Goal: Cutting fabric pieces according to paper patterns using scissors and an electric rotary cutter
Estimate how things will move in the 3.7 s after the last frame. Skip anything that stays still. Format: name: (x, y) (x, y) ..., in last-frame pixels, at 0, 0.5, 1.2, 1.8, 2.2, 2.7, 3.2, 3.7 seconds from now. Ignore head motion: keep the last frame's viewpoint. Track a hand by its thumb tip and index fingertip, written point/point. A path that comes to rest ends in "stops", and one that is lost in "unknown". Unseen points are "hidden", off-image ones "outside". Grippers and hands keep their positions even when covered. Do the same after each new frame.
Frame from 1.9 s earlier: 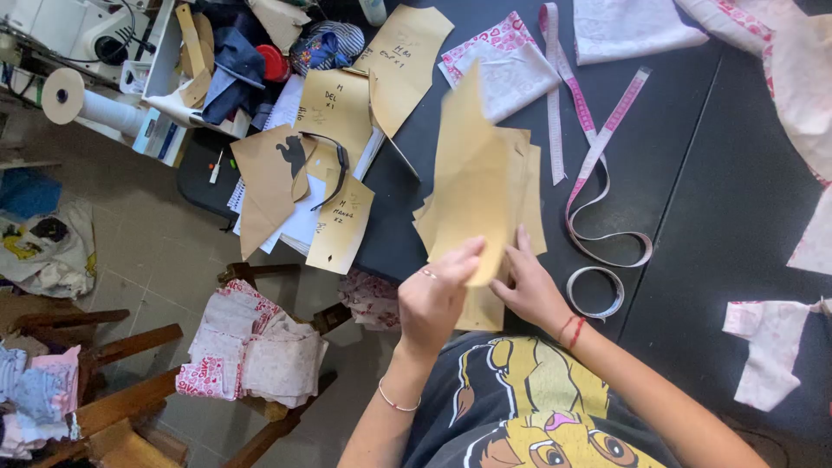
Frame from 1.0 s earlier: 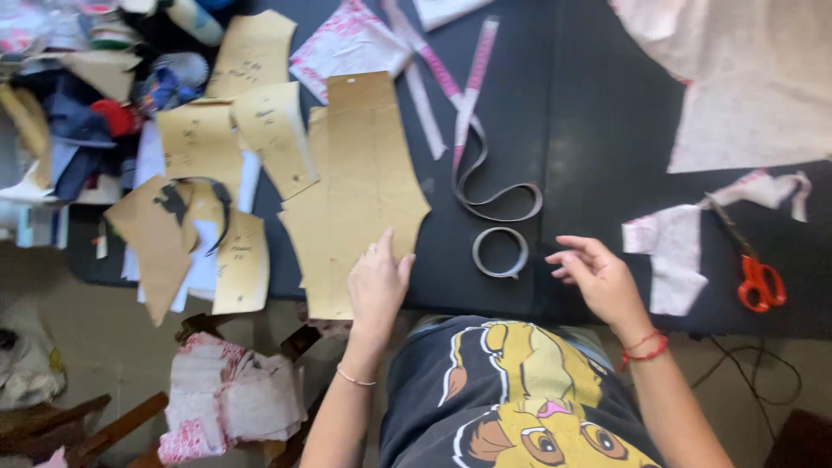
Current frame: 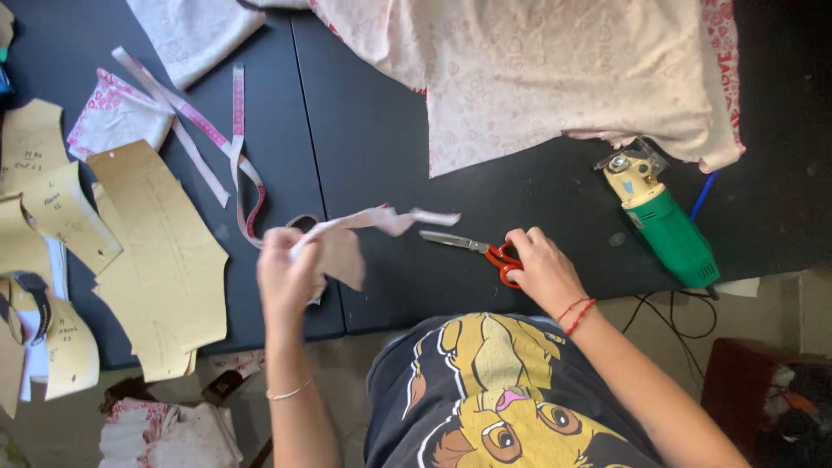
large heart-print fabric: (559, 72) (559, 72) (514, 58) (505, 64) (503, 70) (511, 60) (548, 51) (555, 53)
white and pink fabric offcut: (338, 243) (228, 203) stops
red-handled scissors: (491, 254) (662, 219) (779, 197) stops
green electric rotary cutter: (660, 218) (660, 218) (660, 218) outside outside outside hidden hidden
left hand: (315, 247)/(307, 241) (388, 184)/(378, 158) (474, 116)/(459, 124) (455, 131)/(445, 132) (463, 135)/(454, 139) (447, 129)/(449, 130) (341, 69)/(330, 31) (396, 135)/(381, 149)
right hand: (510, 279)/(509, 242) (659, 251)/(673, 219) (663, 204)/(692, 182) (793, 218)/outside (812, 201)/outside (729, 95)/(741, 117) outside outside

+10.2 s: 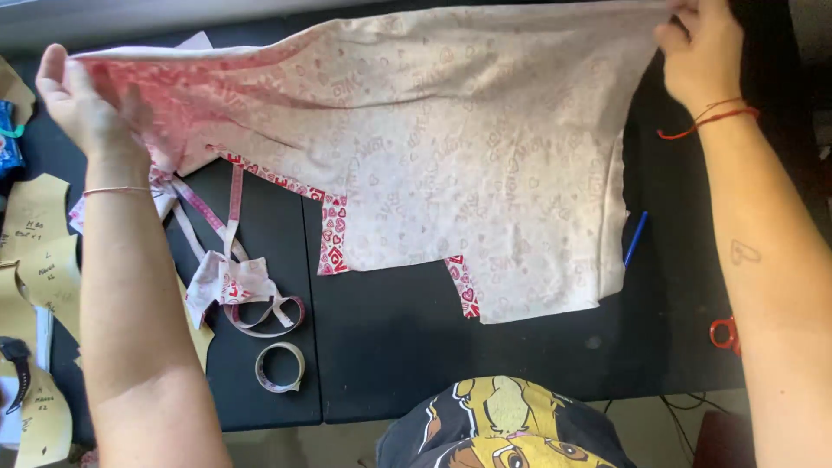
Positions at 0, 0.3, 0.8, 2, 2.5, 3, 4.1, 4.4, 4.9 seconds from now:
large heart-print fabric: (449, 149) (440, 161) (444, 170) (447, 187) (450, 182) (468, 176) (454, 189) stops
blue pen: (636, 239) (636, 239) (629, 252) (652, 321) (727, 265) hidden (642, 340) (655, 339) (658, 286)
left hand: (80, 72)/(59, 55) (330, 208)/(333, 194) (351, 255)/(336, 253) (356, 255)/(344, 260) (348, 233)/(341, 239) (278, 188)/(280, 161) (332, 265)/(324, 276) (360, 269)/(352, 268) (490, 343)/(482, 342)
right hand: (648, 51)/(663, 13) (624, 233)/(649, 232) (613, 269)/(627, 263) (639, 337)/(653, 363) (686, 267)/(681, 291) (758, 275)/(764, 308) (633, 349)/(637, 365) (645, 354)/(662, 372) (635, 293)/(642, 302)

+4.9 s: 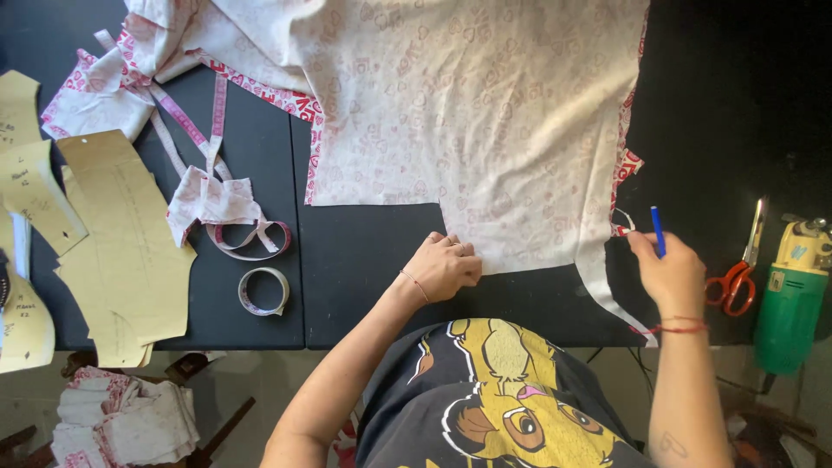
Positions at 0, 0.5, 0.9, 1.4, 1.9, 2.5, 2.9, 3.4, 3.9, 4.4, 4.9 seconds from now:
large heart-print fabric: (455, 110) (456, 88) (443, 96) (446, 117) (454, 142) (461, 142) (461, 143) (459, 142) (480, 147) (480, 147) (480, 159)
blue pen: (658, 234) (635, 236) (627, 223) (610, 290) (653, 256) (649, 264) (622, 311) (641, 264) (693, 179) outside (686, 280)
thin red-patterned fabric scrap: (629, 165) (629, 165) (629, 165) (629, 165) (629, 165) (629, 165) (629, 165) (629, 165) (649, 196) (814, 254) (688, 330)
left hand: (478, 278)/(470, 277) (337, 173)/(306, 169) (337, 181)/(320, 185) (441, 258)/(431, 248) (502, 229)/(495, 224) (500, 298)/(490, 280) (481, 261)/(475, 248) (509, 256)/(504, 248) (568, 242)/(578, 205) (611, 290)/(622, 242) (612, 327)/(603, 305)
right hand: (633, 239)/(638, 249) (605, 244)/(622, 246) (596, 234)/(612, 242) (594, 306)/(609, 314) (631, 262)/(634, 264) (628, 273)/(628, 271) (607, 331)/(612, 331) (625, 269)/(622, 273) (668, 184)/(668, 188) outside (668, 303)/(672, 292)

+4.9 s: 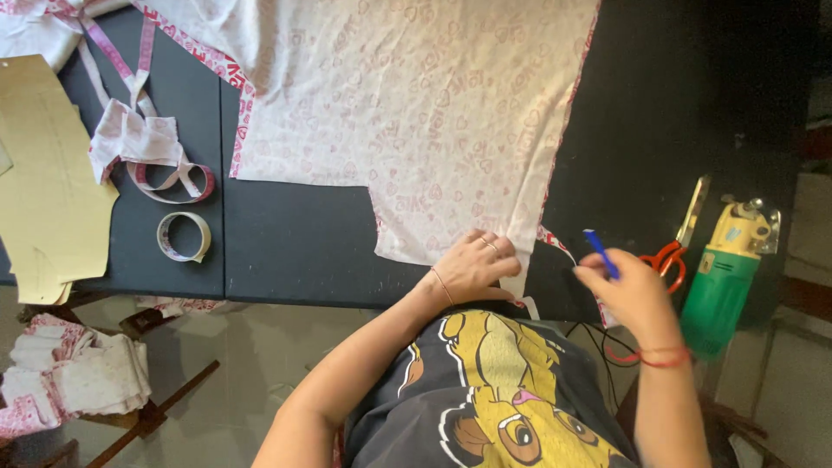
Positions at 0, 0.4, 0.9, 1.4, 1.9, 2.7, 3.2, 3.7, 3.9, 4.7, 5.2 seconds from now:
large heart-print fabric: (397, 110) (395, 114) (397, 115) (402, 66) stops
blue pen: (602, 255) (555, 255) (561, 288) (582, 220) (409, 242) (273, 224) (424, 178) (541, 142) (544, 141) (501, 120) (504, 121)
long brown leggings paper pattern: (49, 175) (49, 175) (49, 175) (49, 175) (49, 175) outside (399, 147) (426, 141) (427, 140) (386, 118) (388, 119)
left hand: (519, 297)/(514, 274) (479, 223)/(478, 226) (523, 284)/(519, 283) (448, 235)/(434, 190) (144, 215)/(141, 207) (114, 207)/(96, 206) (296, 129)/(286, 119) (303, 133)/(293, 108) (306, 127)/(294, 103) (257, 105)/(248, 79) (262, 110)/(245, 79)
right hand: (582, 277)/(588, 267) (544, 272)/(551, 267) (552, 294)/(554, 311) (560, 206)/(565, 196) (402, 250)/(403, 259) (257, 230)/(262, 218) (465, 190)/(485, 185) (525, 152)/(536, 147) (527, 152)/(537, 148) (487, 130)/(493, 128) (488, 127)/(494, 129)

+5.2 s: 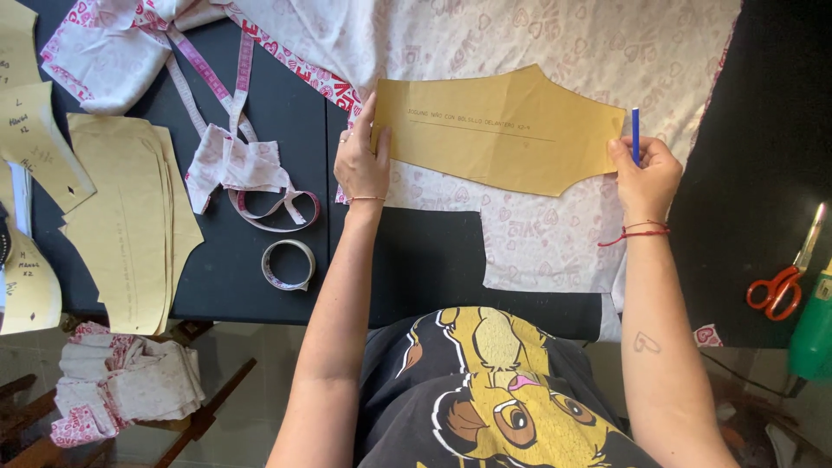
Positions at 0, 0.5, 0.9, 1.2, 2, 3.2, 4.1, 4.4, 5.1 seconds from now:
blue pen: (636, 137) (637, 138) (636, 132) (666, 88) (632, 154) (553, 166) (564, 162) (557, 152) (534, 273)
long brown leggings paper pattern: (503, 133) (511, 134) (508, 136) (533, 84) (513, 85) (525, 66) stops
small brown sleeve pattern marked L: (43, 143) (43, 143) (43, 143) (43, 143) (43, 143) (43, 143) outside (168, 125) (501, 234)
left hand: (381, 128)/(372, 98) (437, 108)/(436, 68) (372, 66)/(335, 26) (437, 136)/(434, 103) (399, 202)/(361, 165) (207, 245)/(144, 253) outside (107, 190)/(78, 170) (482, 274)/(470, 254)
right hand: (615, 142)/(622, 144) (619, 144)/(625, 144) (620, 143)/(626, 143) (644, 101)/(649, 104) (621, 149)/(610, 163) (537, 154)/(540, 144) (543, 149)/(547, 140) (530, 142)/(538, 136) (493, 258)/(509, 229)

